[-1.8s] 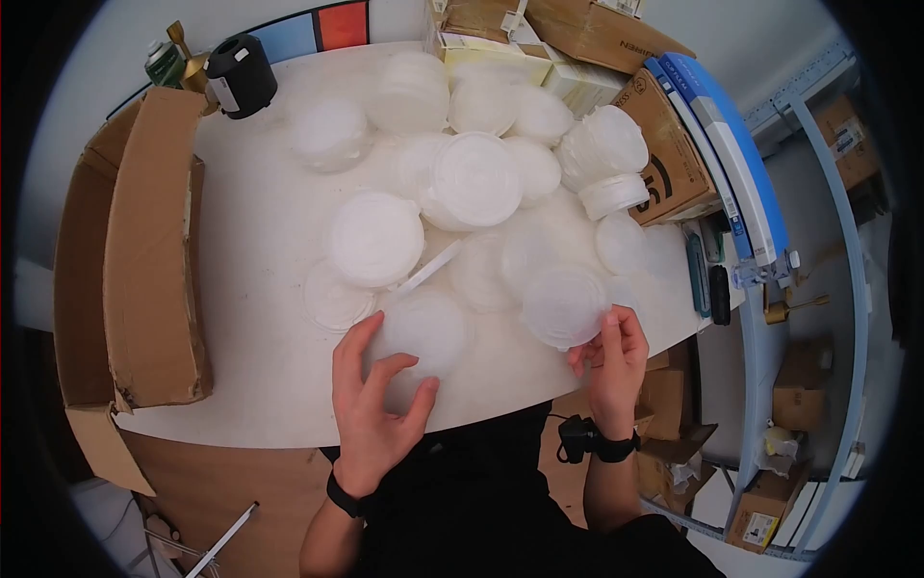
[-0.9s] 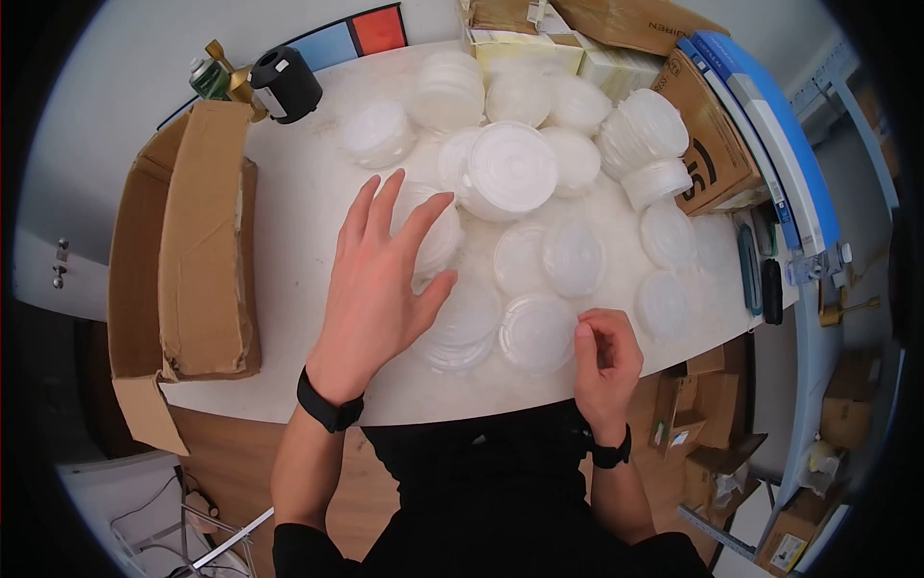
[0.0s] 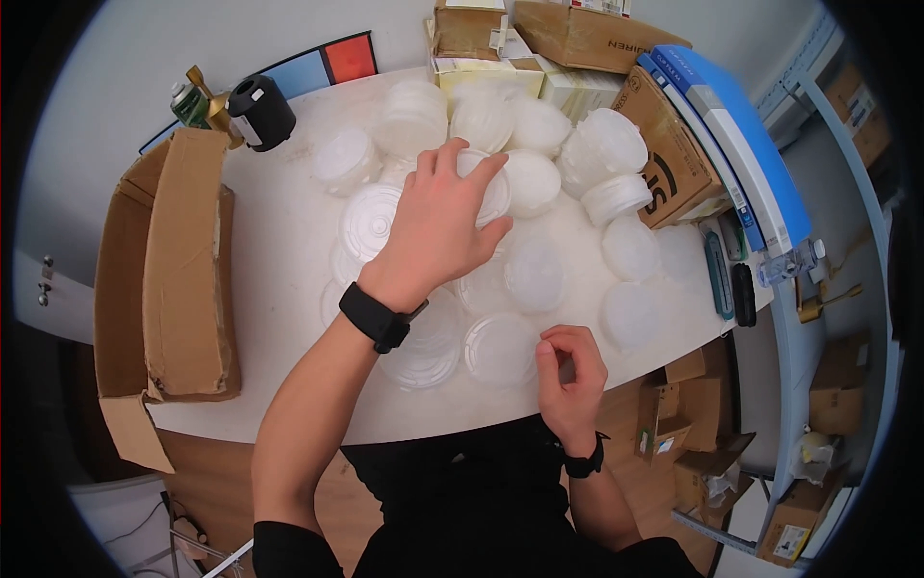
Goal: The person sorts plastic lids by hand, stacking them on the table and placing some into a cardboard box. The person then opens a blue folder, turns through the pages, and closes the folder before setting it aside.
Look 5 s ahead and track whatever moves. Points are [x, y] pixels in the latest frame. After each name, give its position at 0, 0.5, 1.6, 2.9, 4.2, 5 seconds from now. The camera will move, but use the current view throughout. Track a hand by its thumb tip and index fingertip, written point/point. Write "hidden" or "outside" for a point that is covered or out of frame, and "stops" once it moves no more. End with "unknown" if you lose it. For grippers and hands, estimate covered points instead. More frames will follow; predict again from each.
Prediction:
stack of translucent plastic lids: [476, 188] [393, 118] [359, 139] hidden hidden hidden
left hand: [495, 228]/[505, 160] [382, 86]/[390, 53] [394, 143]/[364, 62] [479, 208]/[462, 146] [472, 138]/[465, 125] [491, 140]/[509, 88]

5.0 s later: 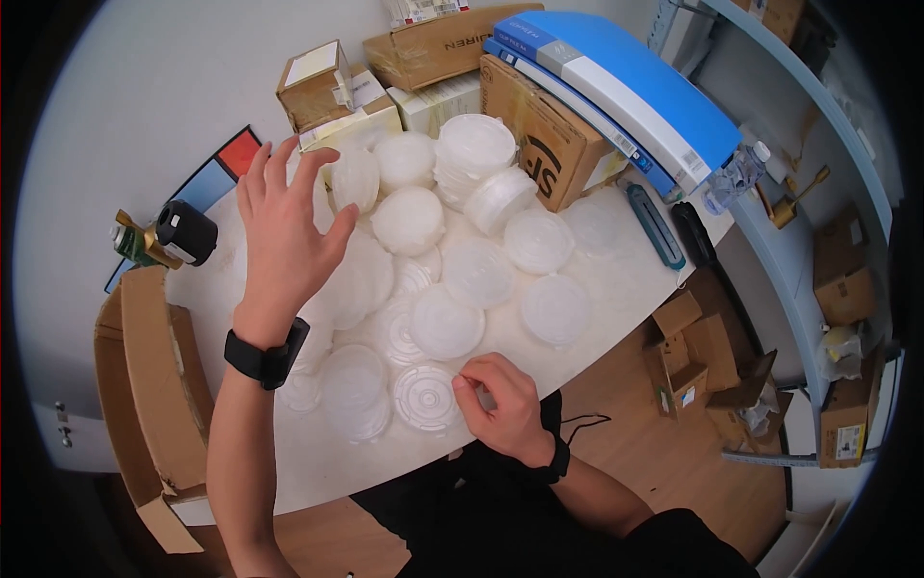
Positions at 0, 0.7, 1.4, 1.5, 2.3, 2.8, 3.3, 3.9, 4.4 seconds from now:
tall stack of translucent plastic lids: [474, 155] [471, 152] [301, 307] [287, 298] [303, 265] [261, 271] [276, 248] hidden hidden
left hand: [338, 207]/[328, 157] [490, 191]/[477, 139] [335, 344]/[241, 270] [316, 330]/[230, 272] [319, 307]/[250, 245] [285, 292]/[232, 244] [334, 326]/[297, 259] [289, 298]/[267, 268] [304, 296]/[278, 277]
right hand: [459, 378]/[466, 377] [461, 374]/[467, 371] [462, 370]/[467, 370] [470, 357]/[473, 355] [331, 276]/[328, 204] [365, 246]/[372, 198] [356, 315]/[357, 270] [359, 256]/[360, 220] [361, 290]/[349, 252]

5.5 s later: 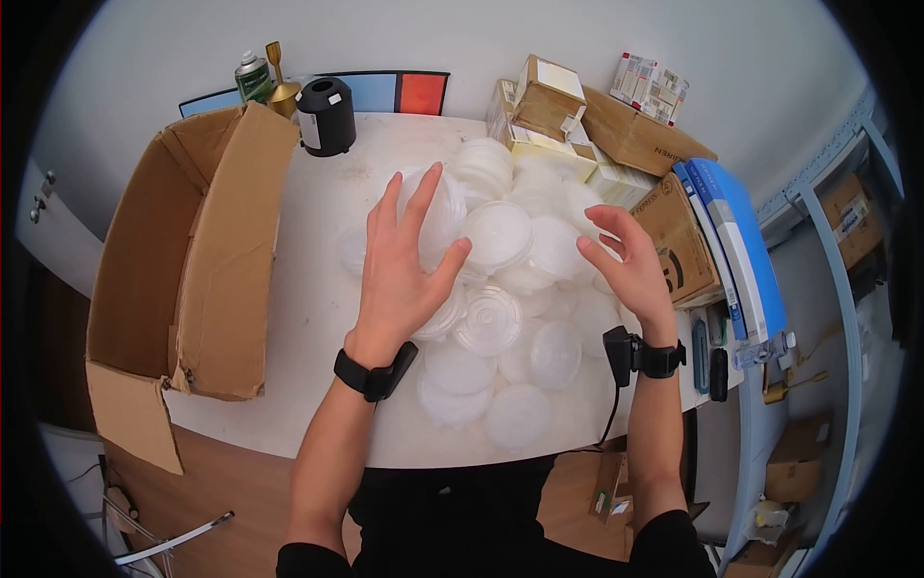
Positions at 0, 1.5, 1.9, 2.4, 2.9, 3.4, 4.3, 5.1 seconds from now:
short stack of white plastic lids: [484, 166] [484, 166] [484, 166] [390, 137] [408, 155] [478, 148] [578, 175] [585, 177]
left hand: [467, 247]/[429, 173] [470, 266]/[455, 234] [471, 266]/[457, 237] [470, 269]/[456, 244] [471, 271]/[457, 247] [471, 269]/[457, 245] [471, 266]/[459, 242] [405, 201]/[389, 150]
right hand: [583, 237]/[589, 211] [537, 224]/[543, 211] [390, 153]/[388, 132] [405, 143]/[413, 131] [380, 163]/[412, 148] [458, 150]/[486, 139] [602, 205]/[618, 190] [588, 211]/[598, 192]

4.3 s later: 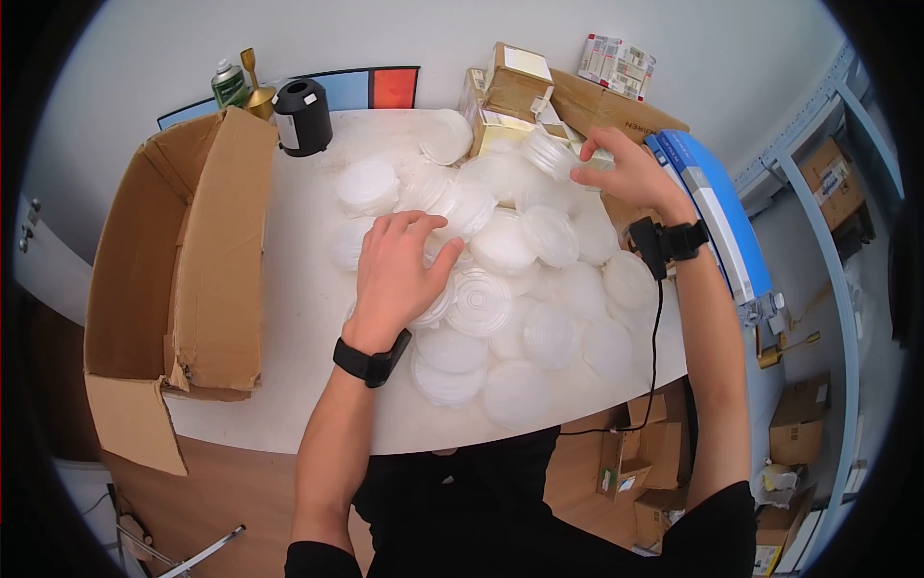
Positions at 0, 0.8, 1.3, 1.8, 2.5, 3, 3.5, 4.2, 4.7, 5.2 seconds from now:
translucent round plastic lid: [515, 393] [515, 393] [515, 393] [515, 393] [515, 393] [515, 393] [511, 358] stops
short stack of white plastic lids: [550, 153] [562, 154] [546, 157] [591, 169] [585, 188] stops
small stack of translucent plastic lids: [367, 188] [375, 176] [379, 153] [396, 131] [410, 194] [410, 194] hidden hidden hidden hidden
left hand: [452, 245]/[439, 224] [384, 192]/[366, 144] [390, 184]/[366, 130] [417, 169]/[384, 108] [492, 436]/[506, 394] [489, 403]/[496, 365] [481, 394]/[488, 360] [474, 390]/[481, 366] [456, 376]/[458, 358] [447, 371]/[446, 357]
right hand: [575, 178]/[590, 163] [562, 184]/[571, 166] [546, 168]/[567, 158] [587, 179]/[610, 178] [630, 286]/[628, 249] [655, 331]/[662, 304] [658, 337]/[673, 328] [602, 349]/[615, 329] [583, 367]/[596, 347] [596, 366]/[615, 348]

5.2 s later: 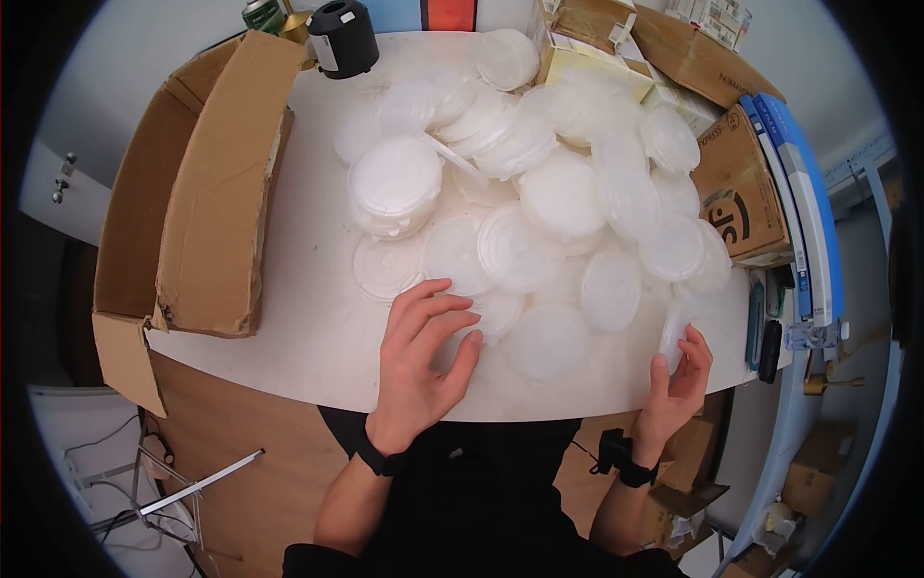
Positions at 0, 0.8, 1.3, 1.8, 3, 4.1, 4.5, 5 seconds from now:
clear round plastic lid: [674, 332] [517, 374] [503, 358] [500, 343] [535, 321] [579, 311] [579, 311] [572, 318]
clear ridged plastic lid: hidden hidden hidden hidden [474, 314] [502, 368] [513, 364] [511, 358]
left hand: [471, 335]/[471, 320] [462, 344]/[464, 328] [457, 349]/[460, 327] [456, 354]/[455, 329] [457, 352]/[449, 325] [475, 407]/[481, 402] [480, 395]/[485, 376] [490, 390]/[484, 323]
right hand: [649, 357]/[675, 341] [507, 425]/[529, 370] [485, 407]/[513, 356] [476, 397]/[512, 339] [528, 364]/[546, 335] [593, 361]/[599, 339] stops

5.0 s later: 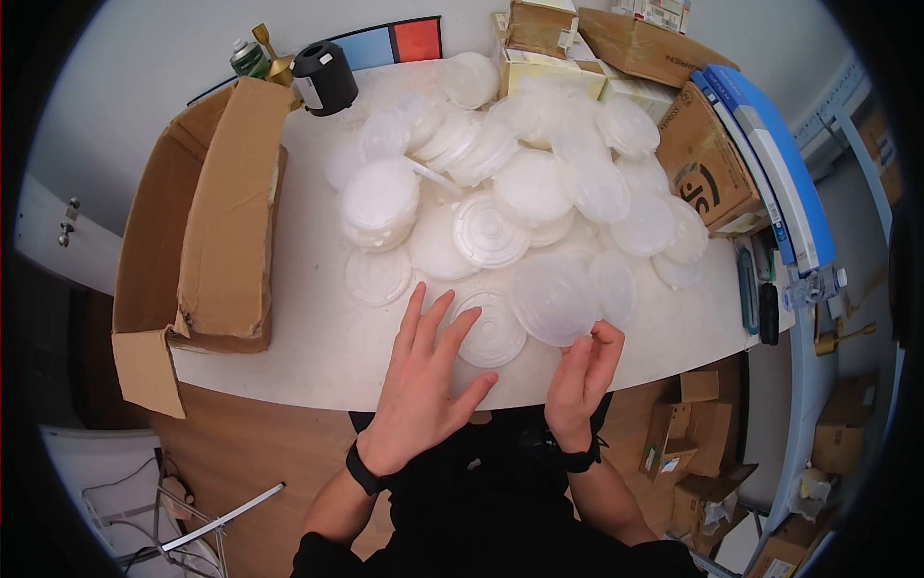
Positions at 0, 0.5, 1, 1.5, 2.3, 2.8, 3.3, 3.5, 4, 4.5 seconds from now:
clear round plastic lid: [553, 299] [527, 294] [518, 316] [516, 307] [513, 315] [512, 311] [512, 311] [505, 317] stops
right hand: [578, 340]/[581, 319] [554, 326]/[555, 306] [537, 361]/[542, 351] [519, 356]/[529, 323] [517, 362]/[527, 340] [538, 354]/[543, 334] [547, 345]/[552, 324] [541, 348]/[549, 329] [530, 351]/[534, 333] [515, 365]/[522, 333]

